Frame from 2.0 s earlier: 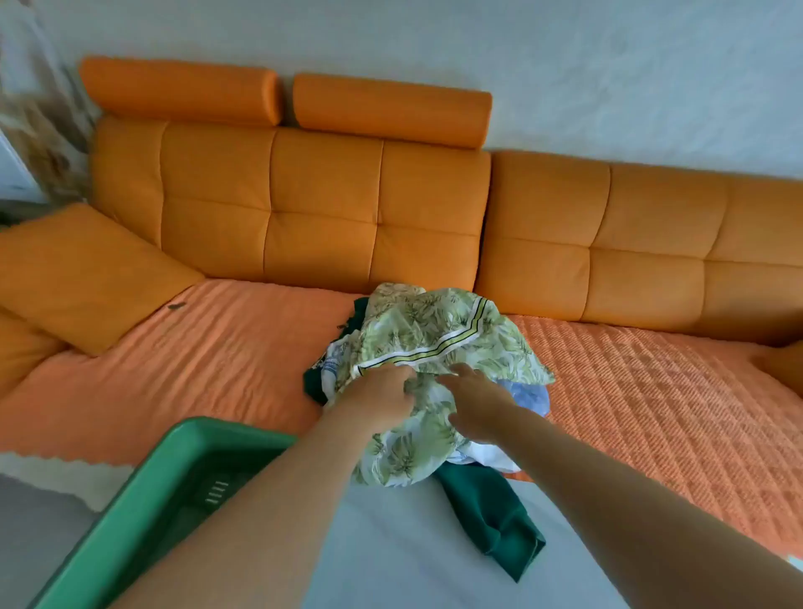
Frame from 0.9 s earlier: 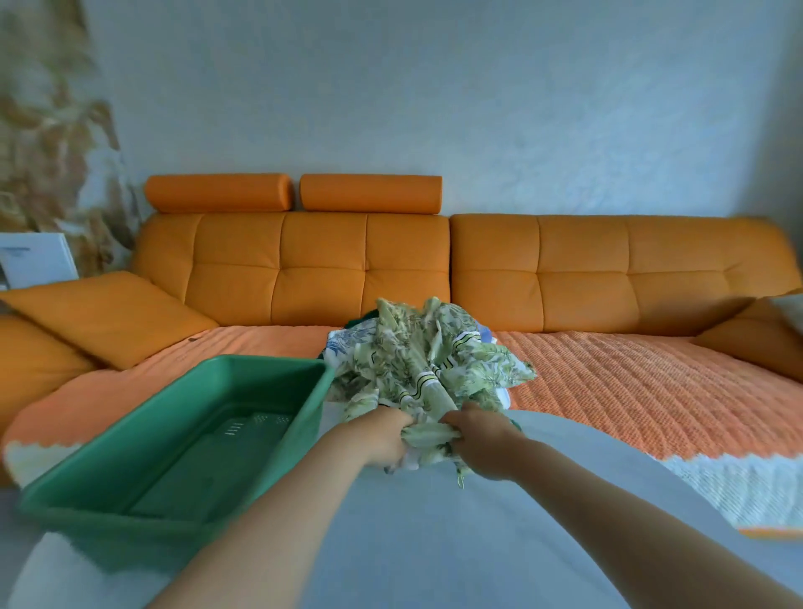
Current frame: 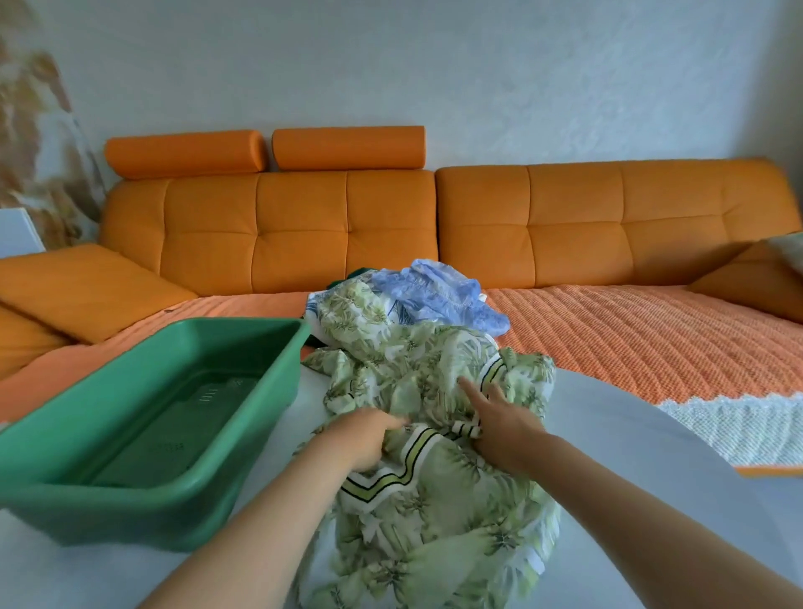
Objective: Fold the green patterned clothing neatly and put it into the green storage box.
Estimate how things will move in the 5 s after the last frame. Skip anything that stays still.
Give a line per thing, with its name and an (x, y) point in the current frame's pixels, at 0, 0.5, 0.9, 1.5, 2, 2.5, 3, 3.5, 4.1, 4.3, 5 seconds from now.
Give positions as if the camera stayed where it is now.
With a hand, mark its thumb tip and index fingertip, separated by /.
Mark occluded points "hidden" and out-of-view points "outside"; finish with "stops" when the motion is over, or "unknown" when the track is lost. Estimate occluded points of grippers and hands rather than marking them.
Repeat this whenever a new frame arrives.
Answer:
green leaf-patterned jacket: (433, 458) (425, 496) (424, 493) (393, 492) (395, 494) (365, 507) (366, 516) (436, 508) (414, 521) (410, 519) (392, 527)
left hand: (364, 441)/(410, 422) (434, 417)/(438, 397) (352, 429)/(378, 428) (326, 391)/(359, 386) (381, 398)/(379, 368) (310, 426)/(323, 434) (321, 436)/(352, 392) (405, 416)/(457, 374) (346, 429)/(337, 445) (379, 418)/(357, 402) (319, 385)/(348, 376)
right hand: (480, 437)/(458, 376) (442, 465)/(454, 482) (514, 433)/(499, 428) (470, 393)/(449, 369) (426, 409)/(417, 364) (426, 407)/(392, 403) (367, 450)/(355, 389) (510, 402)/(510, 404) (437, 449)/(419, 454) (454, 409)/(425, 412) (409, 444)/(387, 410)

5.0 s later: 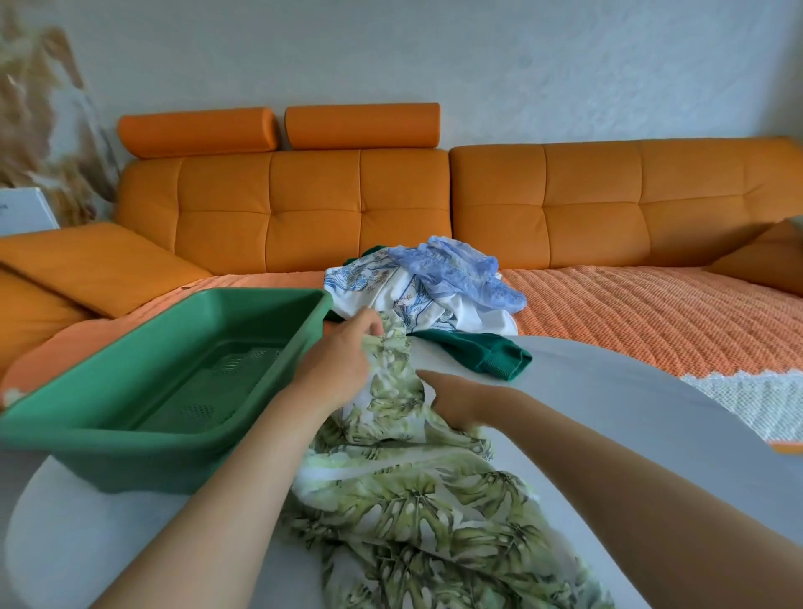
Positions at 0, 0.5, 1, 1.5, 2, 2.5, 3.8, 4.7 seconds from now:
green leaf-patterned jacket: (420, 483) (454, 469) (444, 486) (429, 479) (473, 468) (461, 473) (455, 450) (434, 455)
left hand: (348, 346)/(378, 338) (375, 355)/(431, 318) (369, 404)/(356, 398) (362, 371)/(406, 358) (416, 359)/(462, 332) (374, 389)/(399, 371) (387, 360)/(412, 342) (403, 354)/(432, 312)
right hand: (435, 408)/(411, 376) (548, 324)/(543, 333) (477, 438)/(502, 453) (436, 400)/(407, 331) (526, 342)/(529, 329) (538, 412)/(496, 381) (524, 296)/(517, 311) (494, 364)/(470, 327)

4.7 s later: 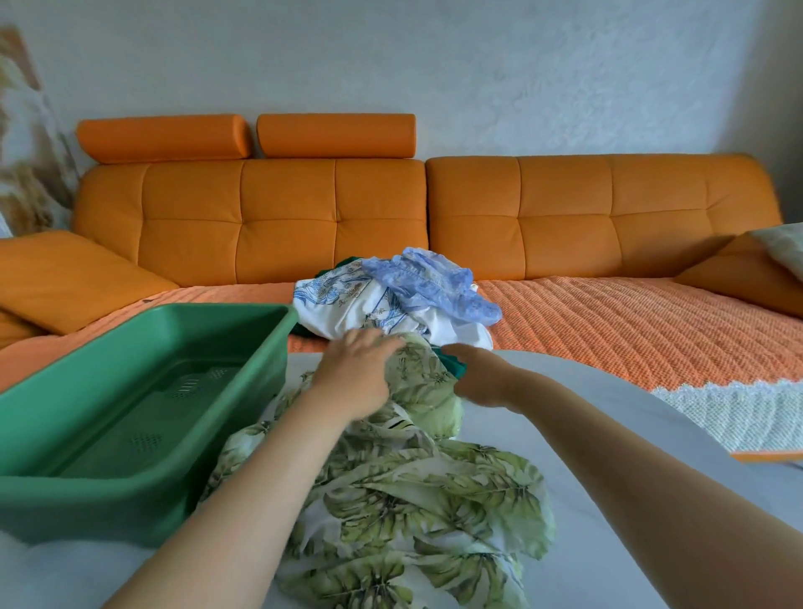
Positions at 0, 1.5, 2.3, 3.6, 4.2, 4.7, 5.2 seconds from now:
green leaf-patterned jacket: (401, 483) (414, 461) (367, 503) (418, 472) (422, 499) (410, 520) (420, 544)
left hand: (369, 375)/(400, 329) (433, 373)/(428, 381) (397, 430)/(404, 335) (338, 416)/(397, 385) (383, 513)/(410, 458) (407, 459)/(417, 426) (304, 452)/(306, 458)
right hand: (465, 383)/(441, 344) (434, 368)/(435, 345) (385, 368)/(373, 373) (484, 401)/(509, 338) (501, 503)/(520, 517) (447, 480)/(437, 420) (464, 420)/(445, 395)

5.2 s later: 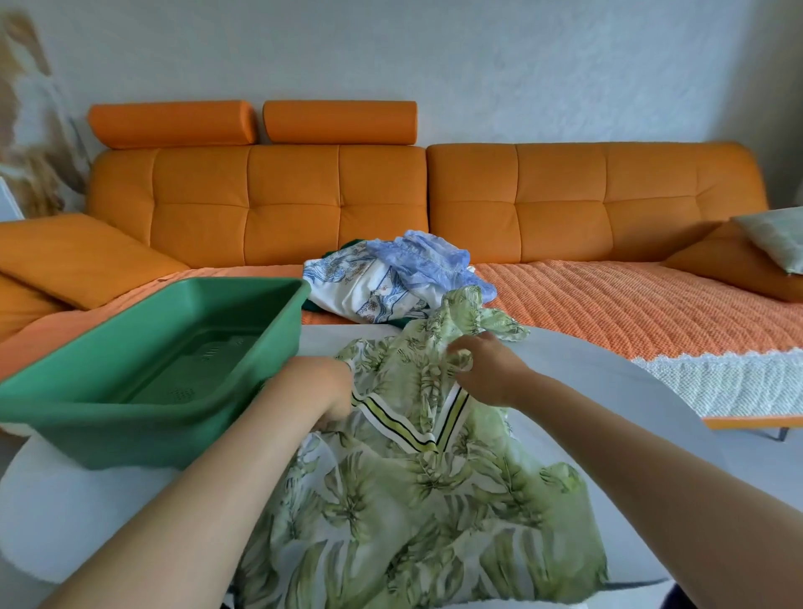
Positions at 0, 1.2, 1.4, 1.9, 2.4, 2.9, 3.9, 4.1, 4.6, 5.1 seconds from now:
green leaf-patterned jacket: (420, 471) (440, 435) (440, 430) (501, 419) (548, 430) (462, 433) (461, 426) (455, 428) (450, 417) (430, 407)
left hand: (323, 395)/(324, 402) (382, 362)/(360, 340) (366, 344)/(361, 346) (435, 299)/(456, 297) (520, 362)/(503, 324) (373, 354)/(382, 354) (437, 355)/(448, 348) (384, 349)/(382, 355) (423, 347)/(418, 354) (380, 297)/(380, 280)
right hand: (459, 373)/(442, 353) (458, 368)/(464, 344) (445, 346)/(441, 322) (573, 319)/(559, 331) (540, 360)/(553, 336) (461, 403)/(463, 343) (493, 334)/(510, 312) (478, 346)/(486, 338) (476, 326)/(480, 332) (443, 320)/(432, 302)

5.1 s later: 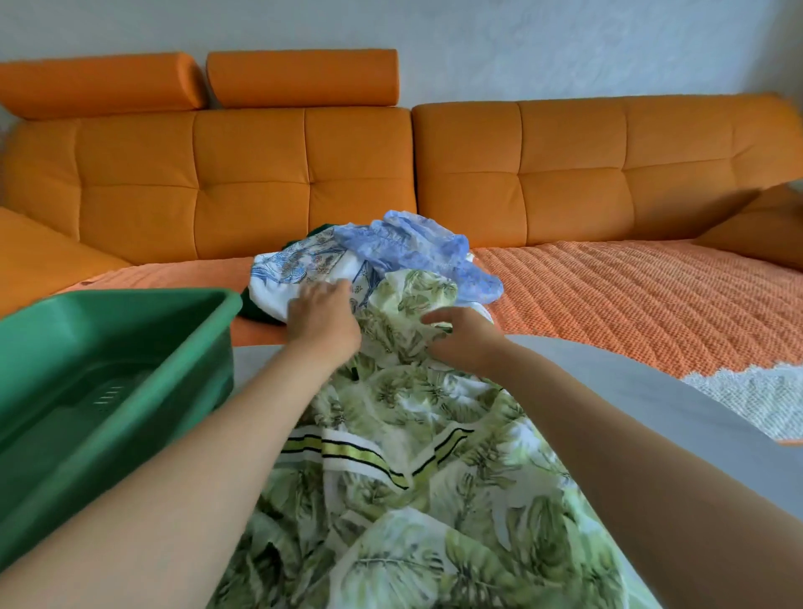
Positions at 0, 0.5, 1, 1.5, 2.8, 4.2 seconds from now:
green leaf-patterned jacket: (420, 471) (429, 503) (446, 525) (475, 516) (468, 521) (442, 492)
left hand: (345, 312)/(346, 286) (421, 394)/(409, 381) (437, 433)/(423, 422) (520, 539)/(492, 449) outside/(450, 573) (400, 522)/(449, 488)
right hand: (435, 342)/(420, 314) (475, 379)/(448, 390) (596, 384)/(569, 382) (537, 511)/(506, 445) outside/(502, 582) outside/(472, 453)

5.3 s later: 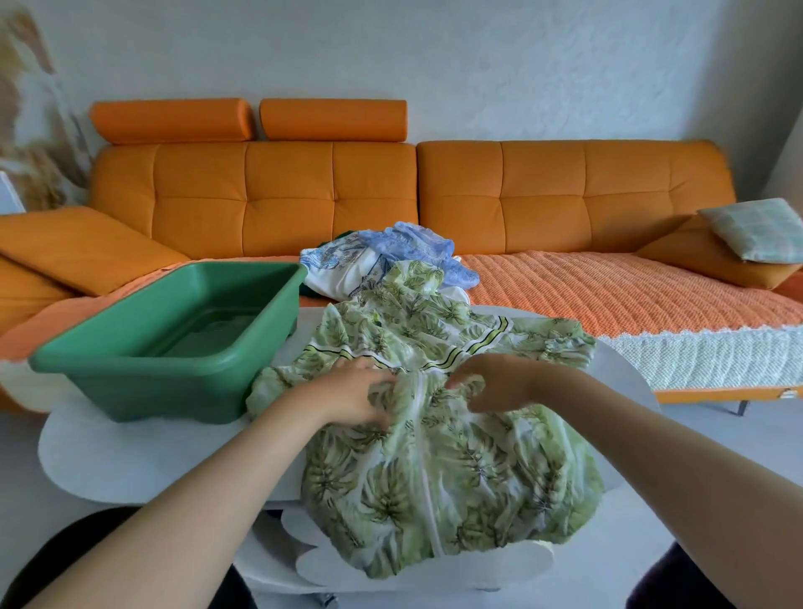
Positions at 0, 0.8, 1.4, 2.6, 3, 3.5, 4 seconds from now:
green leaf-patterned jacket: (427, 414) (422, 398) (442, 391) (429, 390) (432, 395) (439, 388) (437, 377)
left hand: (397, 425)/(399, 385) (390, 326)/(395, 315) (410, 323)/(400, 304) (308, 322)/(318, 297) (364, 331)/(359, 339) (406, 285)/(404, 277) (412, 296)/(408, 270)
right hand: (470, 408)/(443, 385) (450, 315)/(420, 296) (497, 313)/(495, 312) (366, 355)/(371, 329) (392, 331)/(396, 330) (440, 291)/(441, 283) (441, 270)/(432, 270)

